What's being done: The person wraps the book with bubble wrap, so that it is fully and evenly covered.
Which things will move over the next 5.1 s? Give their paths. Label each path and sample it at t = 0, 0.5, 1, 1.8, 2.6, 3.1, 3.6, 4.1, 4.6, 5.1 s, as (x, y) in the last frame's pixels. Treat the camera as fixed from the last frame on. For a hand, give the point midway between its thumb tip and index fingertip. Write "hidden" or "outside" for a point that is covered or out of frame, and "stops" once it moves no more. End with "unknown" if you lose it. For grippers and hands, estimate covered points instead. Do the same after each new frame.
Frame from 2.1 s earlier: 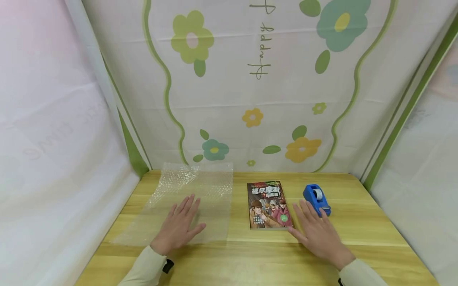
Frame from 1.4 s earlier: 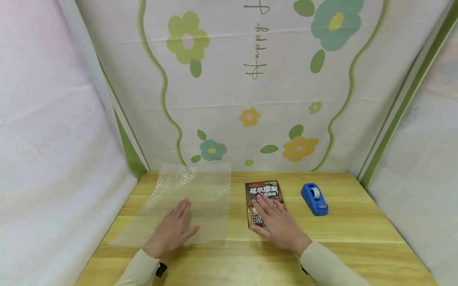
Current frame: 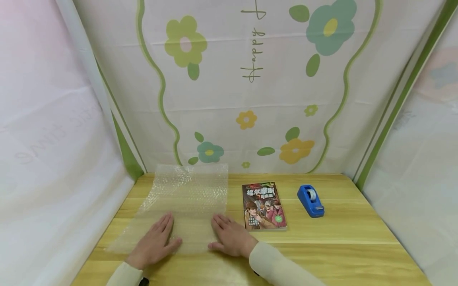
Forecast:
left hand: (175, 231) (173, 229) (168, 227) (171, 229) (172, 230) (173, 234) (174, 232) (180, 220) (206, 210) (228, 200)
right hand: (209, 235) (211, 237) (214, 236) (206, 234) (208, 233) (208, 231) (205, 234) (212, 220) (241, 205) (271, 203)

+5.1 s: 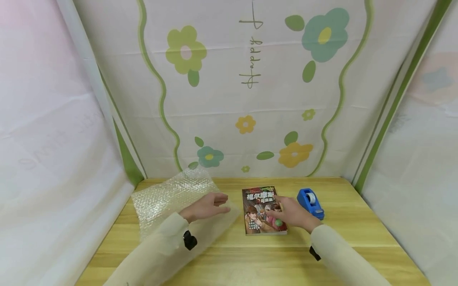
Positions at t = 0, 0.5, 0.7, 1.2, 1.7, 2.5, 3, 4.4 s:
illustrated paperback book: (263, 210) (263, 210) (263, 210) (264, 209) (264, 210) (265, 211) (265, 210) (265, 200)
left hand: (229, 203) (240, 201) (244, 203) (245, 206) (243, 205) (247, 210) (248, 210) (251, 197)
right hand: (270, 206) (285, 209) (287, 213) (286, 219) (282, 221) (282, 223) (281, 223) (278, 214)

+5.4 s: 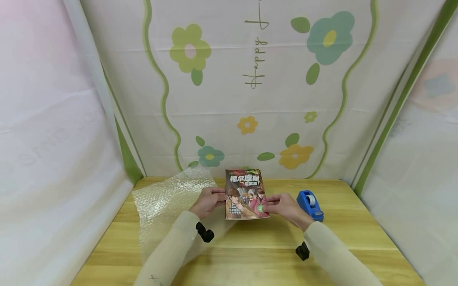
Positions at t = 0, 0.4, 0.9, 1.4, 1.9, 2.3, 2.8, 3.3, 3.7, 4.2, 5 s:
illustrated paperback book: (246, 194) (232, 193) (213, 195) (194, 201) (186, 207) (184, 211) stops
left hand: (227, 195) (212, 195) (192, 198) (173, 204) (165, 208) (163, 212) (162, 214) (162, 214) (162, 213) (160, 215) (155, 216)
right hand: (263, 206) (249, 206) (229, 211) (208, 217) (198, 225) (195, 230) (193, 234) (191, 234) (190, 235) (194, 233) (208, 223)

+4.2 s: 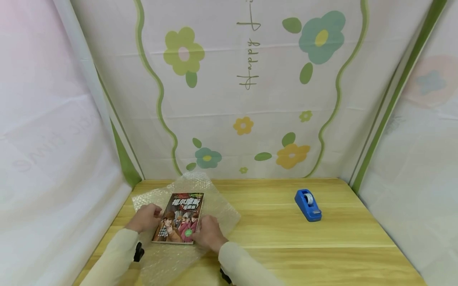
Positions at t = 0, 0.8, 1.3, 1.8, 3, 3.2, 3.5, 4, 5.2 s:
clear bubble wrap sheet: (181, 222) (182, 222) (181, 221) (187, 222) (225, 223) (230, 222) (236, 220) stops
illustrated paperback book: (180, 218) (180, 218) (181, 218) (185, 219) (223, 220) (229, 219) (234, 216) stops
left hand: (157, 220) (153, 221) (155, 222) (161, 224) (198, 225) (204, 223) (210, 221) (210, 220) (240, 218)
right hand: (192, 238) (207, 227) (208, 231) (216, 231) (256, 233) (261, 232) (267, 230) (268, 231) unknown

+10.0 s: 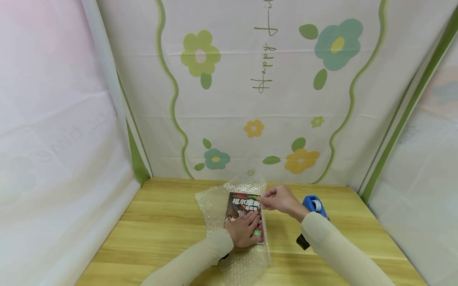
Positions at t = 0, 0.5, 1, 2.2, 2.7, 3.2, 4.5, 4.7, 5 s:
right hand: (262, 203) (281, 206) (278, 223) (261, 222) (260, 220) (255, 226) (252, 233) (253, 234) (253, 227)

